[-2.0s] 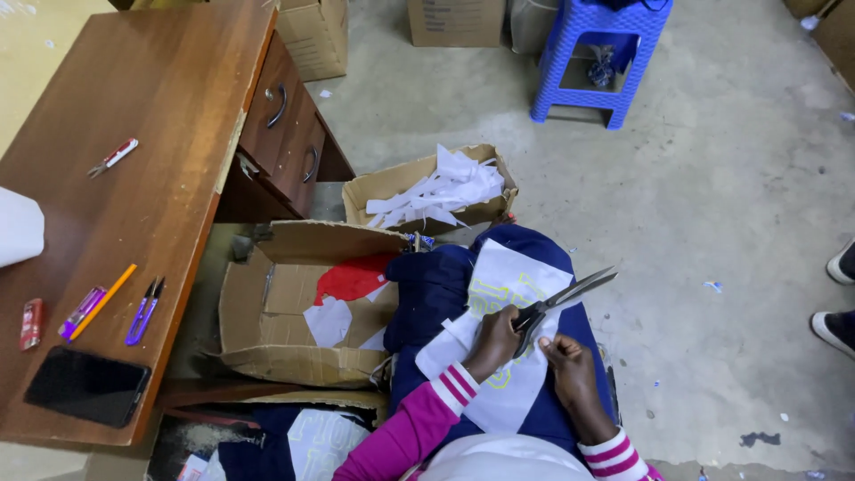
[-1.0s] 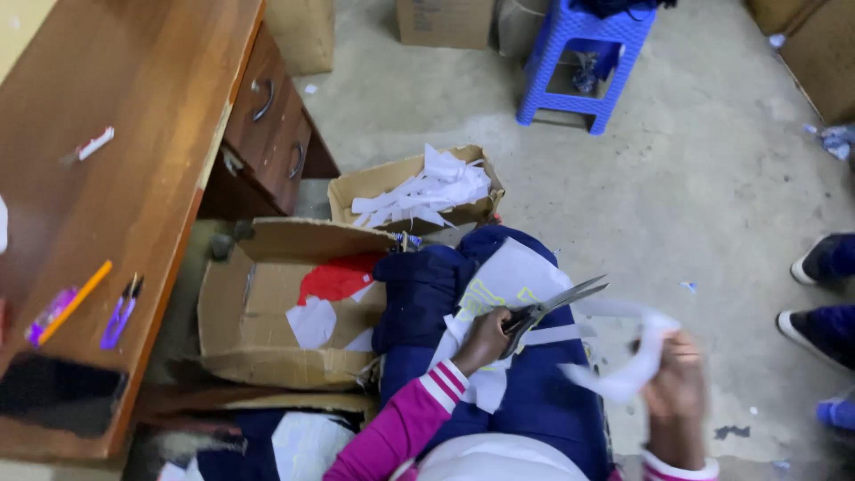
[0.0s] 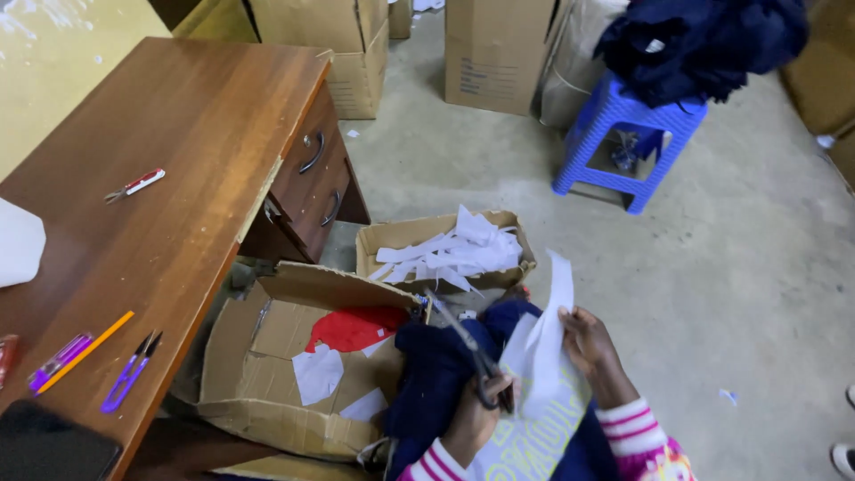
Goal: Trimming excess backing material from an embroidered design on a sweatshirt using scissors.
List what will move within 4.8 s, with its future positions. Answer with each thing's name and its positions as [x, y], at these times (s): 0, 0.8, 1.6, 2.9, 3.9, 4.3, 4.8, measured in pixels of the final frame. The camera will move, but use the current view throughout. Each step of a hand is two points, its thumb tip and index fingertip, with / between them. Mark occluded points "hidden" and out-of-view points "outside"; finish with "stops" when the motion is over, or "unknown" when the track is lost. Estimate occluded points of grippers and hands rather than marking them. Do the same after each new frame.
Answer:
large black-handled scissors: [472, 347] [434, 341] [395, 351] [435, 373] outside outside outside
navy sweatshirt with white-backed yellow embroidery: [492, 408] [492, 408] [488, 398] [488, 393] [486, 396] [481, 391] [481, 398]
long white backing strip: [548, 334] [463, 257] hidden hidden hidden hidden hidden
left hand: [510, 378]/[501, 377] [468, 366]/[468, 371] [437, 364]/[428, 369] [468, 426]/[454, 418] outside outside outside
right hand: [557, 310]/[559, 311] [477, 288]/[473, 282] outside outside [507, 463]/outside outside outside/[461, 480]

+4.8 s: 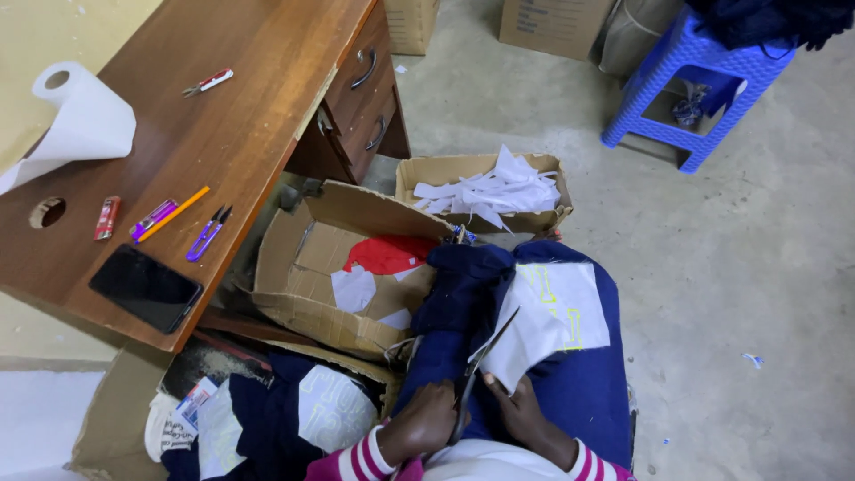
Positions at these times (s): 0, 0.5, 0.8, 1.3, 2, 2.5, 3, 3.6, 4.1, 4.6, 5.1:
large black-handled scissors: [474, 363] [470, 350] [470, 339] [451, 274] [489, 331] [522, 227] [541, 238] [441, 273] [472, 300] [459, 274] [475, 253]
navy sweatshirt with white-backed yellow embroidery: [510, 301] [514, 304] [513, 301] [532, 310] [532, 310] [532, 327] [537, 327] [535, 311] [548, 318] [536, 329] [543, 332]
white backing offcut: hidden hidden hidden [514, 346] [533, 404] [519, 400] [509, 397] [609, 336] [545, 354] hidden hidden
left hand: [464, 408]/[452, 411] [463, 397]/[450, 406] [462, 396]/[457, 402] [459, 308]/[449, 306] [530, 387]/[541, 382] [529, 259]/[516, 250] [557, 260]/[548, 248] [485, 311]/[472, 310] [522, 348]/[528, 331] [479, 316]/[485, 284] [488, 290]/[483, 276]
right hand: [490, 376]/[485, 362] [475, 394]/[464, 391] [475, 395]/[464, 395] [513, 368]/[504, 347] [528, 377]/[524, 376] unknown

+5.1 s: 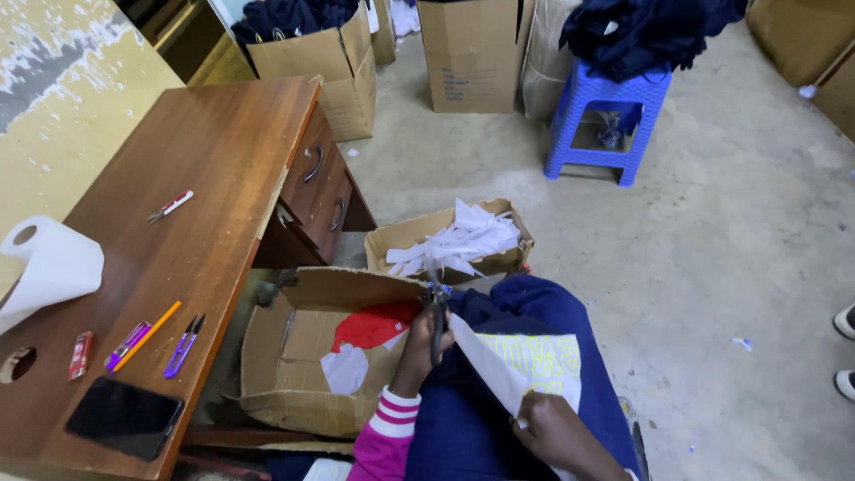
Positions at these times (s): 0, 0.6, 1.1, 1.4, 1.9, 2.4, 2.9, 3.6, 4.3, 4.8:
large black-handled scissors: [437, 301] [430, 313] [482, 400] [477, 442] [476, 428] [485, 416] [482, 408] [477, 394] [421, 335] [484, 271]
navy sweatshirt with white-backed yellow embroidery: [508, 358] [504, 357] [491, 347] [498, 352] [495, 351] [493, 351] [495, 347] [498, 351] [497, 357] [484, 360]
white backing offcut: hidden [535, 433] [528, 431] [533, 442] [516, 441] [509, 451] [522, 453] [522, 459] [511, 456] [621, 371]
rectangular white backing offcut: hidden hidden hidden hidden hidden hidden hidden hidden [479, 367] [560, 302]
left hand: [456, 332]/[449, 320] [460, 352]/[443, 329] [482, 461]/[479, 456] outside outside/[460, 474] [470, 477]/[462, 471] [477, 464]/[466, 462] [462, 445]/[462, 433] [443, 364]/[441, 358] [516, 288]/[513, 301]
right hand: [512, 422]/[525, 425] [520, 392]/[537, 413] [520, 374]/[529, 391] [526, 375]/[537, 396] [513, 379]/[542, 405] [505, 391]/[522, 424] [504, 413]/[515, 435] [496, 418]/[492, 401] [487, 417]/[517, 432] [523, 354]/[534, 362]

